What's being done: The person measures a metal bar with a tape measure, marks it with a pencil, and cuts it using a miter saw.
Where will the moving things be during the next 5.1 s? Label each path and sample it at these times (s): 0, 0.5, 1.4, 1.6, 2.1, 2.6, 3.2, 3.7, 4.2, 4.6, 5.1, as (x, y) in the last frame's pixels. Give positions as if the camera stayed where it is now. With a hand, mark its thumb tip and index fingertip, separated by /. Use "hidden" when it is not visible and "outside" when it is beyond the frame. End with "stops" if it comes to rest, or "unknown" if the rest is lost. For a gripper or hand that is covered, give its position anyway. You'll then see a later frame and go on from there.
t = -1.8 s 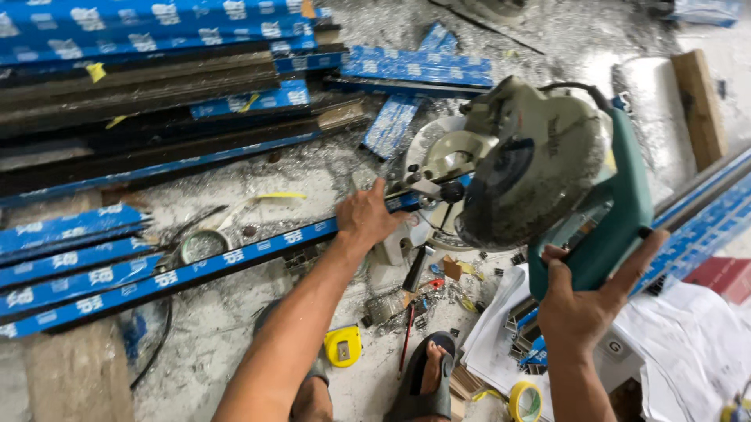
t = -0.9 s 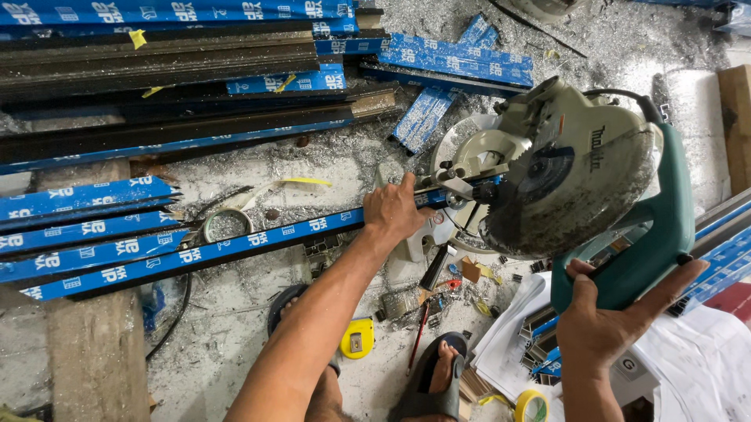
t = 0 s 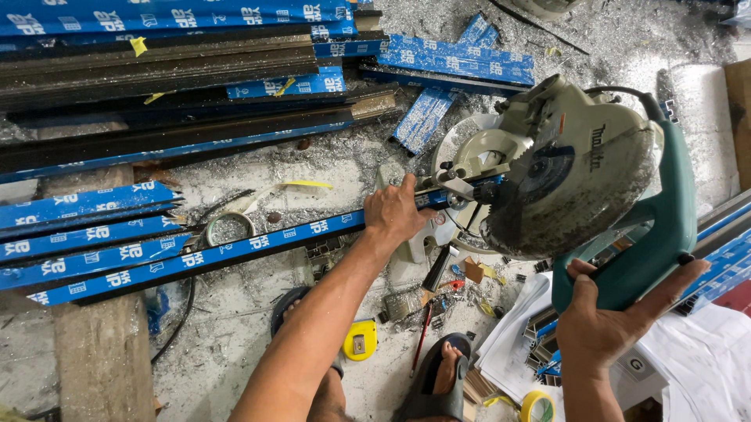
black metal bar with blue film: (259, 245) (258, 244) (291, 236) (292, 236) (305, 234) (311, 233) (307, 228) (280, 237) (287, 233) (292, 234) (317, 227)
miter saw with green handle: (575, 176) (578, 178) (683, 142) (683, 142) (683, 142) (683, 142) (683, 142) (640, 157) (588, 183) (576, 184) (578, 187)
left hand: (438, 216)/(410, 192) (439, 215)/(409, 190) (438, 212)/(405, 176) (438, 213)/(407, 181) (443, 214)/(411, 188) (445, 212)/(412, 186) (437, 210)/(401, 171) (437, 211)/(403, 173) (434, 216)/(406, 194) (437, 216)/(408, 184) (435, 215)/(406, 193)
right hand: (595, 266)/(692, 269) (595, 270)/(699, 267) outside (556, 223)/(551, 190) (485, 210)/(481, 182) (469, 203)/(483, 190) outside outside (619, 256)/(724, 218) (604, 261)/(694, 231) (591, 263)/(672, 233)

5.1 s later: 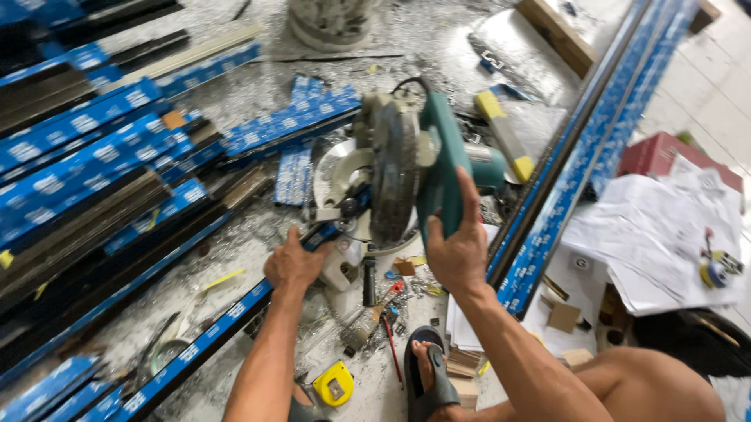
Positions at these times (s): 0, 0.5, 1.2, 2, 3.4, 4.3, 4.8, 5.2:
black metal bar with blue film: (237, 312) (247, 304) (246, 303) (236, 312) (215, 332) (229, 323) (223, 327) (221, 332)
miter saw with green handle: (401, 170) (408, 174) (404, 176) (395, 182) (421, 120) stops
left hand: (331, 245)/(303, 241) (332, 241)/(298, 237) (333, 243)/(296, 240) (331, 243)/(298, 242) (321, 247)/(298, 238) (318, 246)/(302, 244) (319, 245)/(285, 242) (316, 249)/(302, 262)
right hand: (431, 221)/(458, 171) (432, 226)/(457, 178) (425, 237)/(449, 196) (413, 250)/(434, 223) (410, 208)/(409, 198) unknown

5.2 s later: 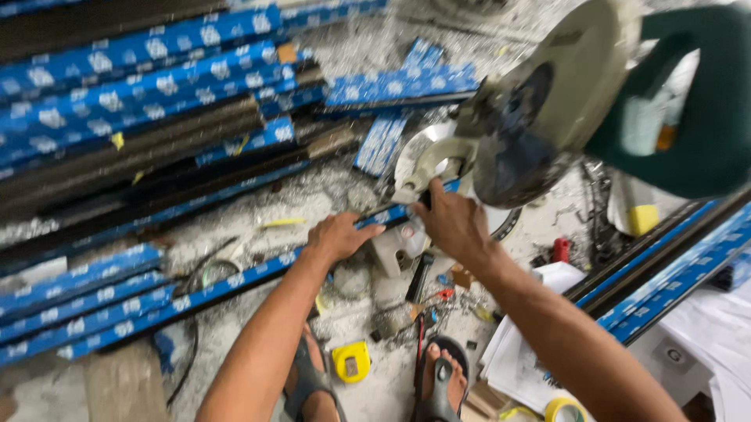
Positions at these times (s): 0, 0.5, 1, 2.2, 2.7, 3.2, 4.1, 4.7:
black metal bar with blue film: (268, 270) (269, 296) (254, 313) (306, 281) (306, 281) (306, 281) (252, 292) (252, 292)
yellow tape measure: (351, 362) (351, 362) (348, 362) hidden hidden hidden (503, 227) (503, 227)
left hand: (381, 226)/(361, 232) (370, 265)/(347, 264) (362, 295)/(345, 278) (61, 373)/(54, 373) (104, 349)/(124, 357) (147, 331)/(156, 340) (204, 330)/(194, 301) (203, 330)/(191, 301)
right hand: (414, 214)/(430, 200) (389, 333)/(382, 332) (360, 376)/(340, 348) unknown

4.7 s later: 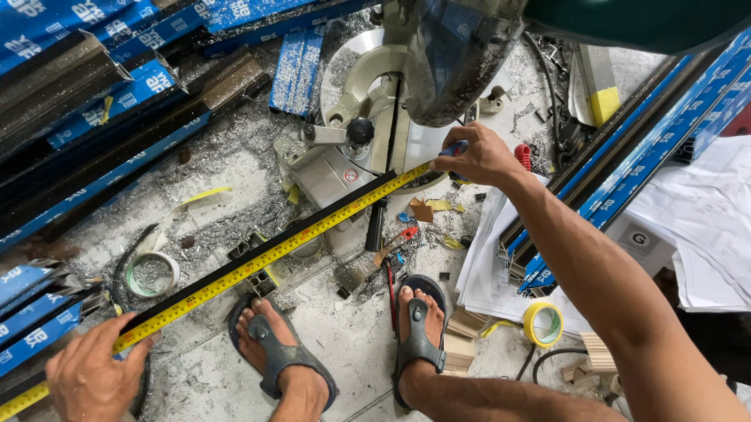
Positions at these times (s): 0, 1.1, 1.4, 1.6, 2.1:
yellow tape measure: (458, 151) (455, 151) (455, 151) (457, 165) (410, 283)
left hand: (155, 339)/(130, 313) (150, 340)/(130, 312) (153, 339)/(129, 311) (147, 351)/(113, 336) (274, 326)/(246, 298)
right hand: (430, 165)/(447, 158) (430, 165)/(445, 156) (430, 165)/(446, 156) (435, 181)/(445, 176) (382, 283)/(404, 284)

